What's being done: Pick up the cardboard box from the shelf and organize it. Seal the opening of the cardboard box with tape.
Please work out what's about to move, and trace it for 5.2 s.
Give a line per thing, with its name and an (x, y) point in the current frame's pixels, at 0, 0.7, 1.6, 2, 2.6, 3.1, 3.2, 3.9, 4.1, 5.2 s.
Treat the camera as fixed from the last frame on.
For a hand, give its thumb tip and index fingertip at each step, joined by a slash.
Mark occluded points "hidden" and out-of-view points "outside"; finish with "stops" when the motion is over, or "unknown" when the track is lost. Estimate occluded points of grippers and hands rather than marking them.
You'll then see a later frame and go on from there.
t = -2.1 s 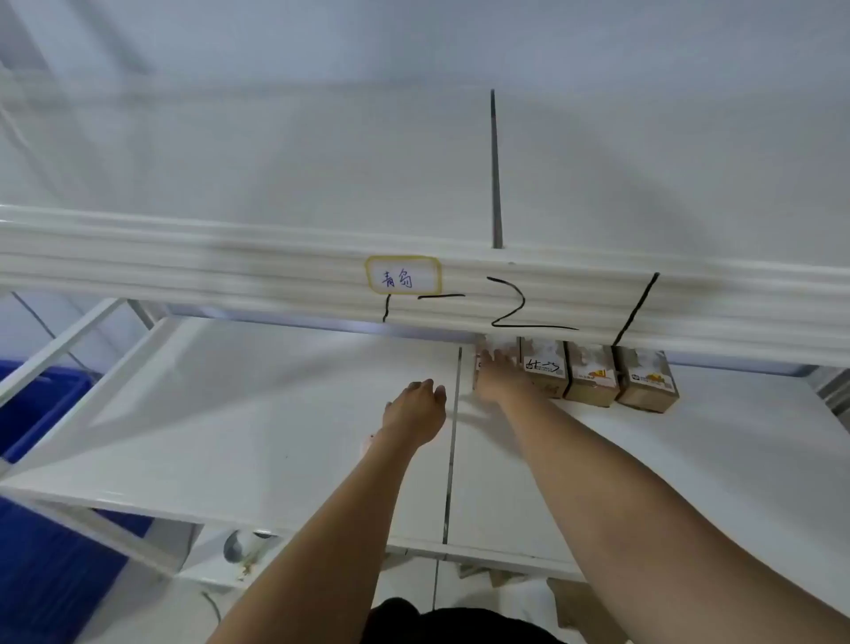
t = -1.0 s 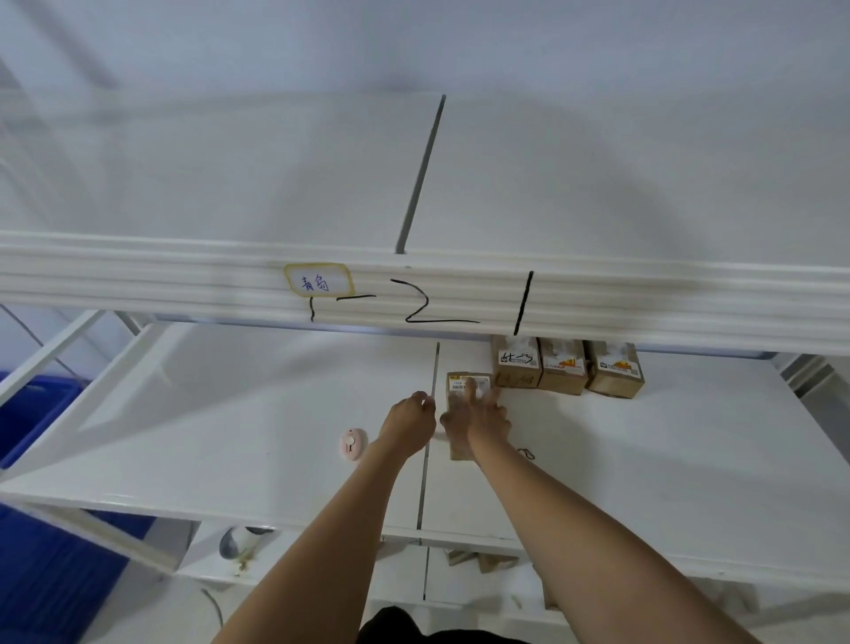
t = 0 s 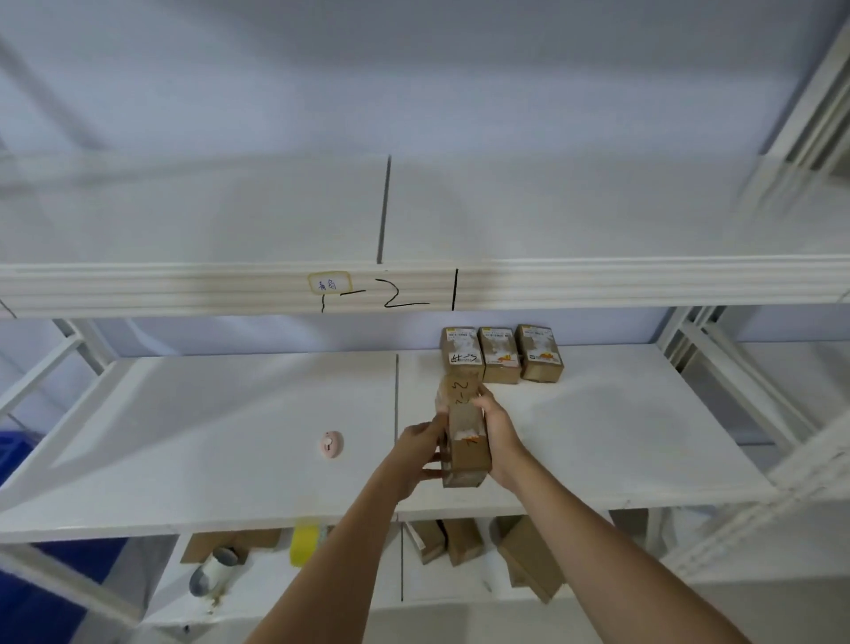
brown cardboard box: (464, 433) (531, 425) (483, 431) (473, 443) stops
small pink box cutter: (331, 444) (331, 444) (331, 444) (331, 444) (331, 444) (331, 444) (331, 444) (331, 444) (331, 444) (304, 448)
left hand: (449, 407)/(459, 435) (477, 423)/(452, 404) (475, 423)/(459, 425) (454, 441)/(450, 429) (455, 451)/(449, 437) (438, 439)/(433, 433) (430, 437)/(426, 432) (307, 487)/(312, 488) (267, 491)/(276, 497) (280, 540)/(284, 548)
right hand: (469, 401)/(462, 386) (527, 380)/(534, 367) (480, 421)/(483, 424) (473, 441)/(486, 440) (481, 444)/(480, 448) (484, 429)/(493, 415) (482, 425)/(493, 406) (387, 434)/(380, 415) (344, 437)/(335, 420) (301, 445)/(308, 446)

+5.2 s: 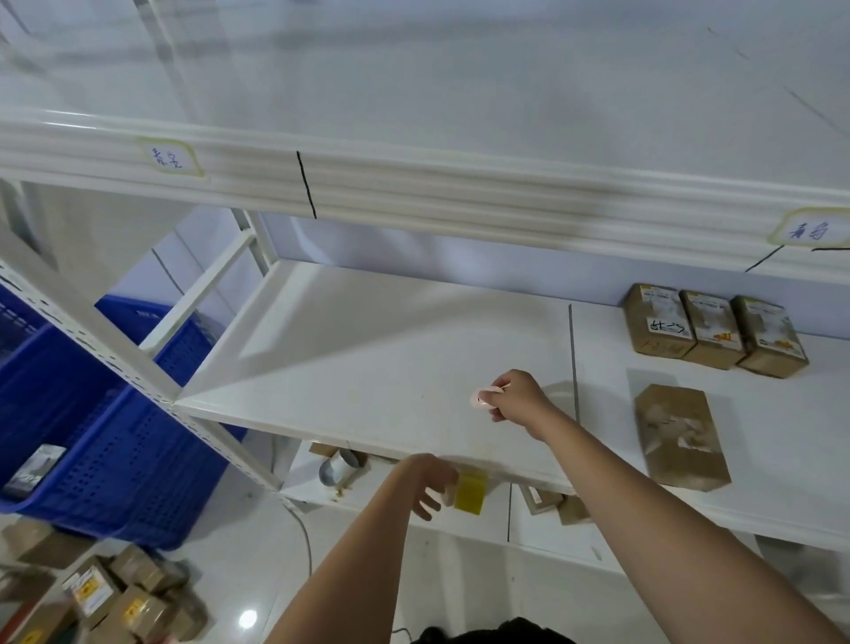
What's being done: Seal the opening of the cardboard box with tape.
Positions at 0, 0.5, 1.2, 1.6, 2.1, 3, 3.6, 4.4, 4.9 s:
small pink box cutter: (485, 397) (506, 424) (508, 456) (510, 464) (510, 482) (506, 500) (505, 488) (507, 488) (498, 491)
yellow tape roll: (469, 490) (485, 507) (465, 511) (460, 520) (465, 528) (468, 532) (468, 534) (461, 563) (456, 563)
left hand: (455, 485)/(452, 491) (478, 496)/(476, 501) (464, 481)/(459, 490) (459, 492)/(454, 508) (464, 523)/(466, 515) (465, 514)/(454, 518) (465, 514)/(452, 520) (466, 524)/(442, 539) (462, 548)/(446, 551)
right hand: (485, 395)/(490, 397) (501, 419)/(497, 418) (498, 441)/(498, 462) (503, 451)/(501, 465) (505, 468)/(501, 483) (500, 478)/(495, 502) (498, 473)/(498, 486) (501, 476)/(501, 485) (491, 484)/(490, 494)

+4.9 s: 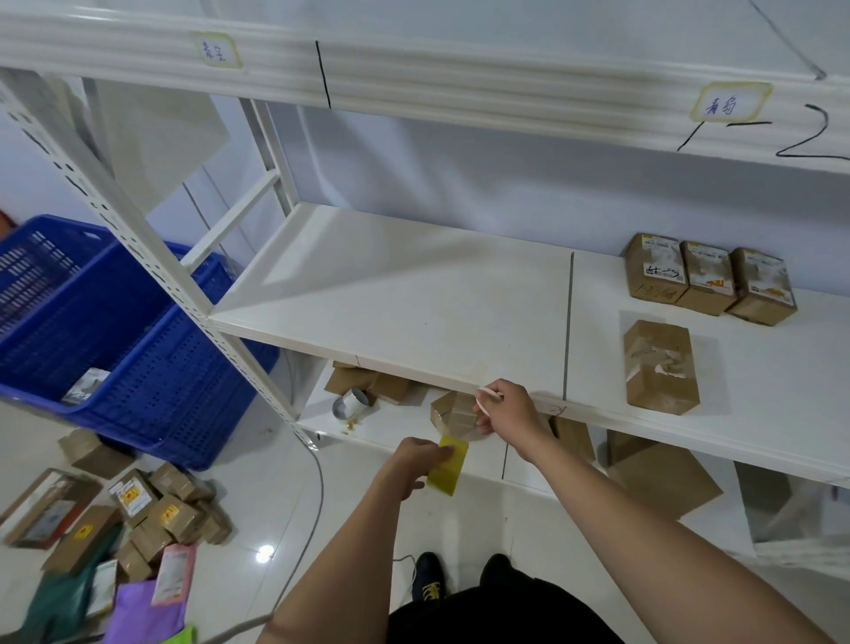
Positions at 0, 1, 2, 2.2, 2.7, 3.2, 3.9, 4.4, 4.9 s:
small pink box cutter: (486, 398) (484, 410) (463, 438) (461, 443) (453, 446) (448, 448) (464, 454) (497, 463) (494, 441)
yellow tape roll: (448, 465) (443, 489) (436, 501) (438, 502) (438, 502) (438, 502) (437, 500) (428, 500) (416, 476)
left hand: (452, 446)/(439, 453) (448, 451)/(424, 469) (447, 463)/(435, 463) (448, 466)/(444, 467) (442, 459)/(442, 469) (444, 457)/(440, 466) (450, 462)/(432, 468) (449, 456)/(432, 461) (427, 430)/(415, 435)
right hand: (481, 392)/(479, 402) (482, 411)/(475, 411) (460, 440)/(462, 442) (454, 444)/(459, 448) (452, 447)/(460, 460) (447, 447)/(450, 449) (466, 453)/(470, 456) (497, 464)/(504, 471) (492, 445)/(495, 453)

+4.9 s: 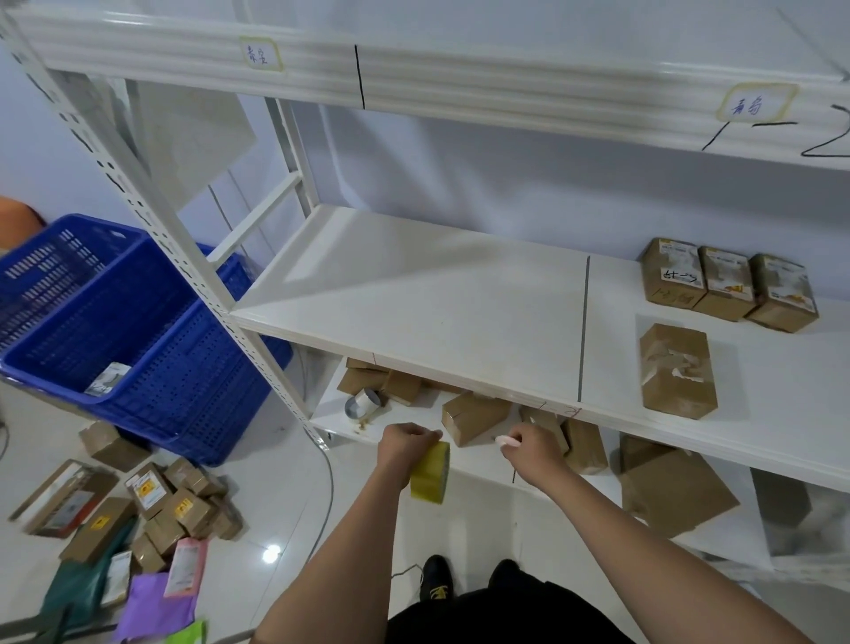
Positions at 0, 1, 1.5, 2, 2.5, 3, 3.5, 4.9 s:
small pink box cutter: (507, 441) (574, 378) stops
yellow tape roll: (430, 473) (497, 422) (460, 414) (432, 406) (428, 410) (426, 406) (425, 407) (428, 391)
left hand: (441, 428)/(430, 433) (500, 382)/(498, 390) (467, 381)/(469, 383) (442, 379)/(428, 376) (438, 376)/(419, 384) (437, 374)/(416, 378) (440, 377)/(418, 391) (478, 399)/(484, 391)
right hand: (506, 444)/(509, 452) (500, 377)/(498, 375) (470, 377)/(468, 378) (451, 368)/(447, 371) (451, 363)/(446, 366) (453, 360)/(447, 361) (445, 359)/(456, 350) (482, 403)/(485, 399)

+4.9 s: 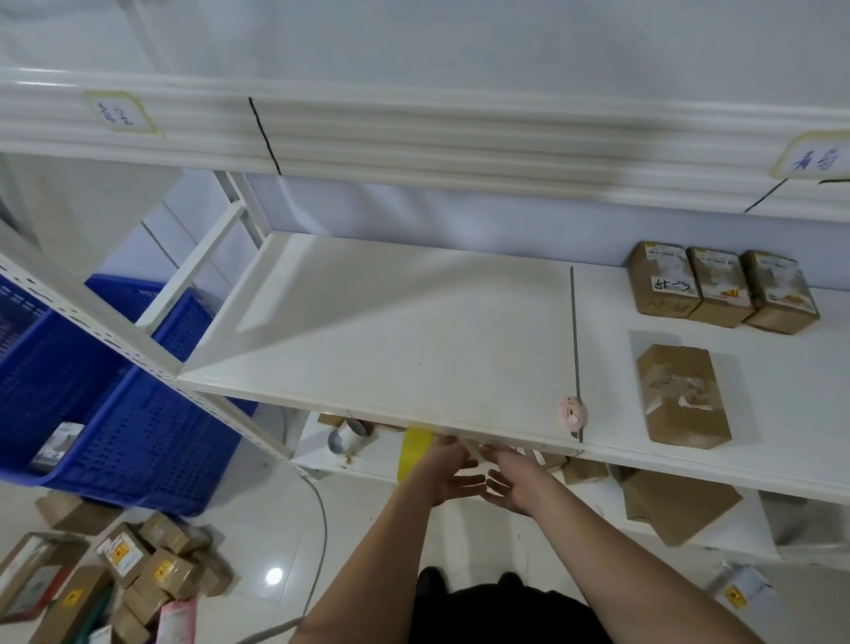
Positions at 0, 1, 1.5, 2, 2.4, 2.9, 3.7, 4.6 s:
strip of clear tape: (475, 454) (478, 460) (482, 446) (483, 435) (484, 438) (475, 367) (569, 384) (715, 387)
left hand: (471, 454)/(476, 440) (482, 448)/(478, 480) (465, 413)/(480, 440) (467, 415)/(481, 438) (464, 415)/(480, 438) (467, 423)/(486, 436) (538, 366)/(544, 369) (662, 365)/(658, 369)
right hand: (476, 452)/(479, 446) (500, 476)/(485, 463) (502, 457)/(497, 451) (502, 438)/(497, 432) (504, 428)/(499, 422) (510, 393)/(508, 394) (613, 410)/(601, 395) (770, 403)/(764, 398)

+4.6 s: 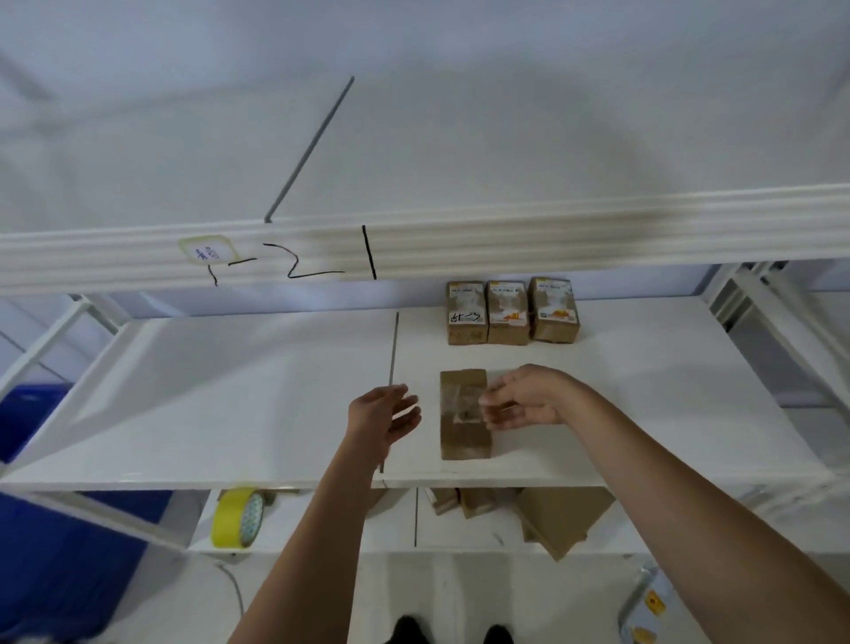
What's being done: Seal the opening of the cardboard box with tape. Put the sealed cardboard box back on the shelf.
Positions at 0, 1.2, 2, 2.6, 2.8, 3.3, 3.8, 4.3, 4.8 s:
strip of clear tape: (448, 402) (464, 396) (465, 403) (465, 411) stops
left hand: (406, 391)/(410, 395) (425, 405)/(422, 411) (421, 410)/(420, 417) (423, 420)/(415, 428) (421, 422)/(418, 431) (429, 417)/(421, 439) (429, 426)/(427, 429) (427, 411)/(433, 422) (436, 417)/(441, 419)
right hand: (482, 408)/(482, 405) (507, 392)/(510, 393) (509, 402)/(510, 404) (508, 410)/(510, 414) (505, 415)/(510, 417) (496, 423)/(501, 421) (499, 430)/(503, 425) (508, 408)/(502, 415) (494, 406)/(494, 406)

